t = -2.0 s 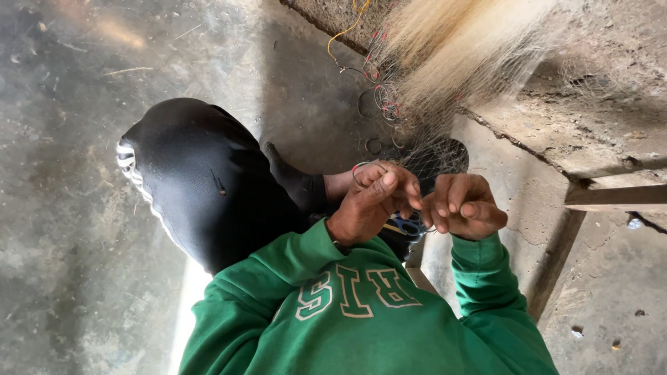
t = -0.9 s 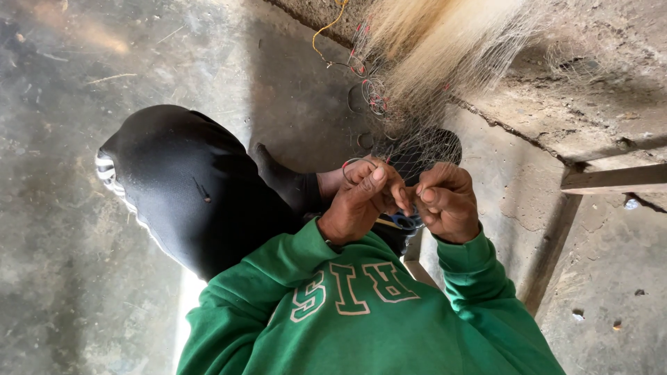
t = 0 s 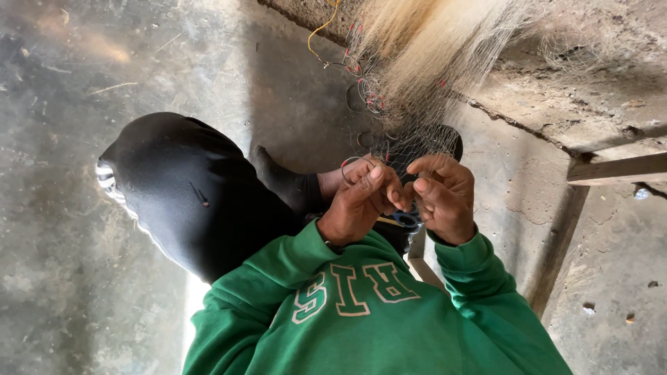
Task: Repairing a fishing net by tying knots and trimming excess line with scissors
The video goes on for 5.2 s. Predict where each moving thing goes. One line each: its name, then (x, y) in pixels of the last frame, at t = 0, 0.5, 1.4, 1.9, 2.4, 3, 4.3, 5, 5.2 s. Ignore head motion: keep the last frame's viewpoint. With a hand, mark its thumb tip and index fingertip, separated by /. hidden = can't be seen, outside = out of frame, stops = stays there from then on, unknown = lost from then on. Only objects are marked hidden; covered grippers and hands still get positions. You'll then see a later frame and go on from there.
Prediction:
pale nylon fishing net: (427, 71) (427, 72) (427, 71) (429, 68) (423, 69) (415, 60) (419, 64) stops
blue-handled scissors: (402, 218) (402, 218) (402, 218) (402, 218) (402, 218) (392, 212) (449, 202) stops
left hand: (379, 169)/(389, 176) (380, 170)/(390, 177) (379, 169)/(388, 177) (402, 176)/(388, 160) (398, 179)/(382, 168) (387, 172)/(365, 170) (386, 172)/(357, 174) stops
right hand: (418, 186)/(413, 172) (420, 182)/(416, 181) (414, 197)/(410, 196) (417, 197)/(412, 201) (424, 192)/(420, 197) (399, 231)/(401, 214) (469, 211)/(437, 197) (458, 227)/(434, 207) (460, 224)/(433, 199)

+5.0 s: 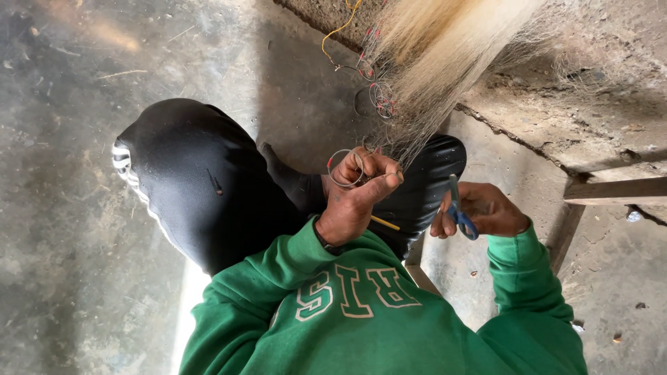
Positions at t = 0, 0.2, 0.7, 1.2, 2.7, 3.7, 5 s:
pale nylon fishing net: (440, 73) (440, 74) (440, 75) (438, 73) (439, 73) (442, 80) (455, 74)
blue-handled scissors: (457, 210) (455, 210) (447, 195) (458, 199) (443, 213) (407, 224) (407, 224)
left hand: (397, 177)/(368, 175) (396, 178)/(368, 176) (398, 180)/(371, 177) (397, 181)/(366, 184) (386, 172)/(367, 174) (363, 156)/(374, 173) (415, 192)/(388, 174)
right hand: (465, 233)/(441, 212) (466, 230)/(440, 204) (460, 212)/(441, 187) (475, 216)/(454, 187) (456, 223)/(436, 210) (426, 178)/(377, 168) (435, 193)/(437, 194)

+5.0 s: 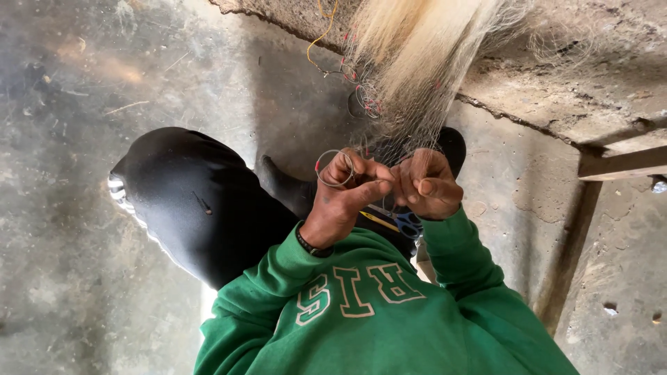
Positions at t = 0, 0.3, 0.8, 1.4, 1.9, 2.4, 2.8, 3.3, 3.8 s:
left hand: (395, 189)/(366, 174) (397, 187)/(368, 177) (360, 166)/(348, 178) (350, 167)/(350, 176) stops
right hand: (418, 187)/(421, 189) (418, 186)/(421, 188) (418, 184)/(421, 187) (435, 190)/(433, 190) stops

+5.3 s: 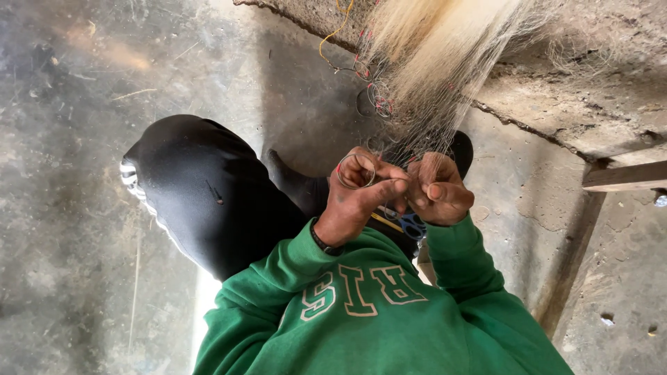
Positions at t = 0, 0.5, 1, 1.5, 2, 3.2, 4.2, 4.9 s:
yellow netting needle: (386, 222) (386, 222) (376, 215) (411, 243) (417, 166) (416, 172) (470, 180) (423, 191)
left hand: (402, 186)/(379, 175) (399, 189)/(374, 180) (404, 185)/(387, 175) (399, 184)/(383, 173) (392, 181)/(369, 179) (401, 186)/(374, 178) (395, 179)/(369, 174) (391, 178)/(366, 170)
right hand: (426, 197)/(429, 191) (441, 177)/(428, 177) (384, 227)/(389, 224) (410, 247)/(398, 242) (421, 179)/(410, 156) (401, 171)/(395, 166) (447, 186)/(445, 189) (396, 175)/(398, 173)

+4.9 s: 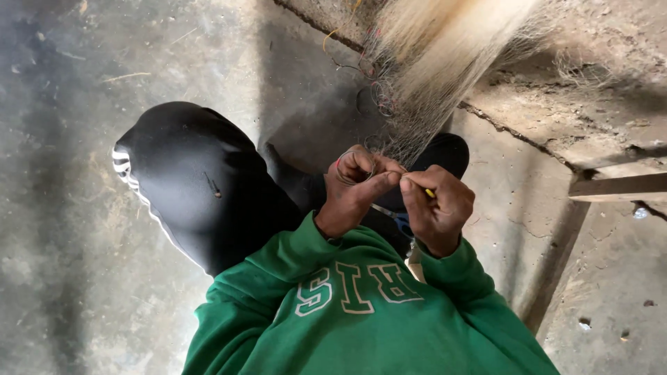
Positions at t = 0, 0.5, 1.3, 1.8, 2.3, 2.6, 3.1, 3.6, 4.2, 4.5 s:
yellow netting needle: (428, 193) (433, 186) (451, 192) (492, 199) (514, 199) (521, 198) (524, 196) (427, 185) (413, 182) (407, 183)
left hand: (396, 178)/(371, 169) (400, 180)/(374, 176) (399, 176)/(368, 176) (401, 177)/(371, 177) (391, 175)/(356, 183) (391, 176)/(356, 182) (391, 175)/(357, 183) (400, 184)/(364, 184) (401, 184)/(378, 188) (400, 188)/(376, 186)
right hand: (403, 176)/(404, 174) (407, 176)/(407, 183) (414, 183)/(416, 191) (449, 196)/(451, 200) (476, 195)/(479, 201) (481, 192)/(487, 201) (484, 192)/(489, 198) (426, 183)/(426, 177) (417, 175)/(417, 178) (408, 186)/(413, 175)

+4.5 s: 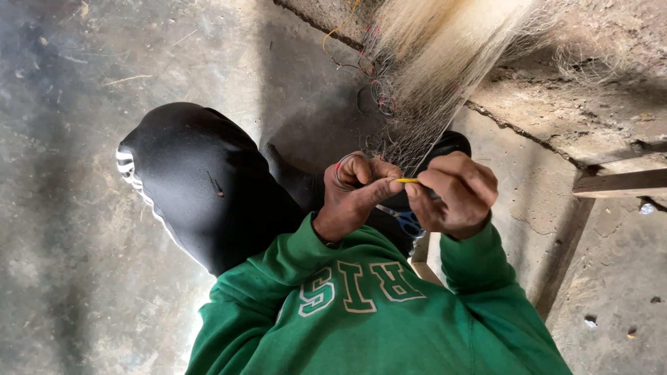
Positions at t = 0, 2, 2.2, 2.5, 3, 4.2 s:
yellow netting needle: (410, 181) (477, 220) (521, 259) (431, 221) (405, 228) (413, 185)
left hand: (402, 186)/(378, 185) (399, 180)/(360, 184) (402, 180)/(363, 185) (402, 179)/(372, 184) stops
right hand: (411, 185)/(415, 173) (459, 225)/(462, 224) (514, 222)/(527, 214) (419, 228)/(416, 209) (395, 239)/(380, 215) (414, 183)/(419, 185)

